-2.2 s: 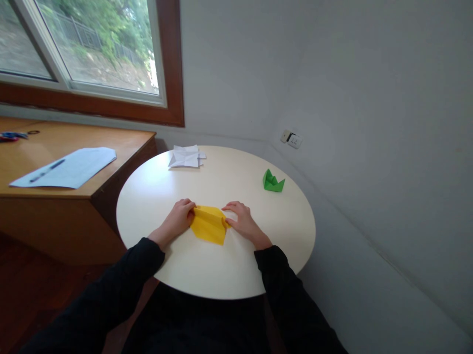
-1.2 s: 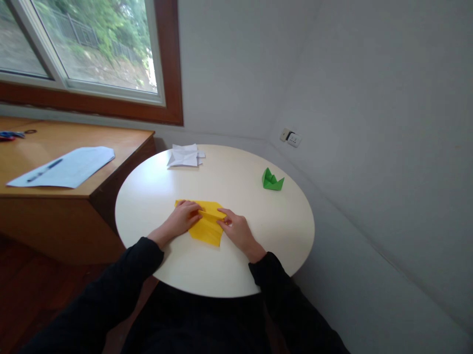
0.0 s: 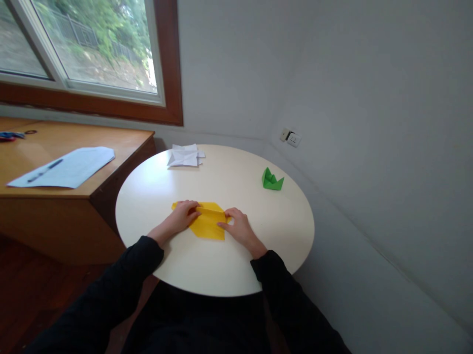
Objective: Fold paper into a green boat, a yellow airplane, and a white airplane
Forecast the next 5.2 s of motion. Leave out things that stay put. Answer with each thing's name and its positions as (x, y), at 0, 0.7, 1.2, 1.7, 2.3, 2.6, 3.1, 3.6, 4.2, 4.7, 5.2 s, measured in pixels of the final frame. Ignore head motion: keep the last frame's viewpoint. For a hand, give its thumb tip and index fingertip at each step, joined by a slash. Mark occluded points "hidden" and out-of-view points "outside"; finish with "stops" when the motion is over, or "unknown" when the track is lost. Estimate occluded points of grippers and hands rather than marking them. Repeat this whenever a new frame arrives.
right hand: (219, 223)/(222, 218) (228, 216)/(227, 213) (230, 214)/(231, 217) (236, 205)/(234, 208) (222, 214)/(222, 206) (223, 210)/(223, 214) (223, 208)/(225, 210) (223, 205)/(226, 209) (234, 200)/(234, 206) (203, 202)/(206, 206) (203, 207)/(203, 204)

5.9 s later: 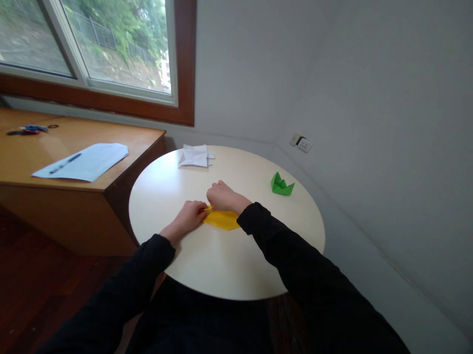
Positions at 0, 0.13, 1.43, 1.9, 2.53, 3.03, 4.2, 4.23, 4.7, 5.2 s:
yellow paper airplane: (222, 217) (222, 218) (222, 211) (221, 210) (221, 211) (221, 210) (248, 172) (249, 174) (255, 182) (257, 183)
left hand: (206, 212)/(208, 215) (207, 212)/(208, 215) (205, 208)/(207, 210) (198, 195)/(198, 198) (189, 199)/(191, 200) (196, 209)/(195, 212) (206, 207)/(207, 208) (206, 207)/(207, 208) (203, 205)/(204, 207) (202, 205)/(204, 207)
right hand: (213, 204)/(213, 205) (214, 205)/(213, 206) (254, 193)/(253, 197) (255, 199)/(255, 203) (256, 197)/(255, 203) (266, 195)/(262, 193) (251, 187)/(250, 191) (253, 186)/(254, 191) (260, 188)/(263, 193) (261, 194)/(260, 196)

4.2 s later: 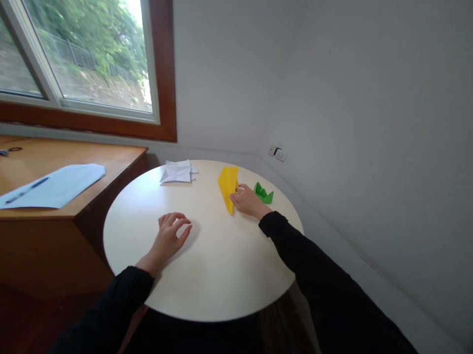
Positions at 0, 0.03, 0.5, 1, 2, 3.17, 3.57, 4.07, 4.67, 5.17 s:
yellow paper airplane: (228, 186) (229, 187) (238, 194) stops
creased white paper square: (177, 172) (177, 172) (177, 172) (177, 172) (177, 172) (174, 171) (177, 169) (177, 170) (215, 184) (225, 199)
left hand: (188, 225)/(189, 225) (188, 225)/(189, 225) (185, 223)/(186, 225) (184, 223)/(186, 225) (188, 228)/(190, 233) (166, 168)/(165, 162) (174, 188)/(174, 182) (175, 190)/(174, 184) (199, 211)/(205, 192) (203, 214)/(211, 204)
right hand: (232, 199)/(232, 203) (235, 199)/(236, 203) (241, 199)/(245, 204) (244, 205)/(243, 207) (314, 113)/(307, 104) (207, 196)/(207, 191) unknown

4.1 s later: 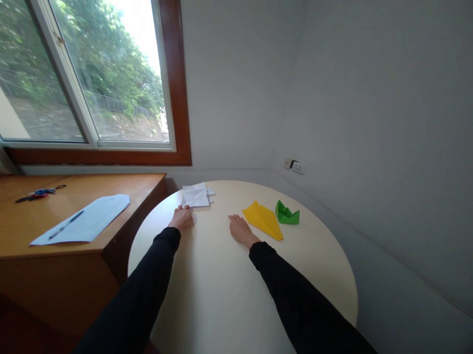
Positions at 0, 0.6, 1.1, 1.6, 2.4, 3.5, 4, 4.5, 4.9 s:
creased white paper square: (195, 195) (236, 209) (246, 223) (243, 229) (229, 231) stops
left hand: (194, 215)/(193, 209) (221, 240)/(226, 218) (227, 244)/(233, 232) (219, 230)/(220, 227) (207, 227)/(207, 225) (203, 226)/(204, 223) stops
right hand: (231, 224)/(228, 218) (265, 217)/(251, 218) (257, 225)/(256, 218) (255, 228)/(253, 220) (253, 230)/(253, 225) stops

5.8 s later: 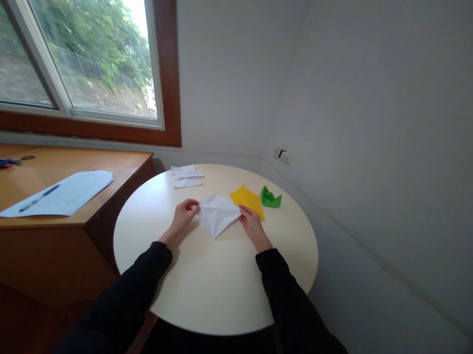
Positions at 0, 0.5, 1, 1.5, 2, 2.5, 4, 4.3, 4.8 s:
left hand: (199, 208)/(199, 205) (201, 209)/(200, 208) (201, 210)/(200, 209) (201, 212)/(201, 209) (200, 211)/(200, 210) (200, 211)/(200, 211) (192, 204)/(189, 200) (192, 204)/(189, 200) (198, 208)/(197, 205)

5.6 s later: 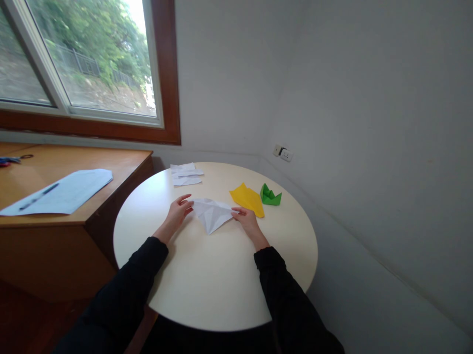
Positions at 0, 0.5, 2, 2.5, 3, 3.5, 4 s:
right hand: (231, 213)/(231, 209) (232, 213)/(231, 208) (232, 210)/(238, 197) (222, 215)/(234, 198) (218, 216)/(228, 203) (218, 219)/(225, 204) (215, 222)/(223, 204)

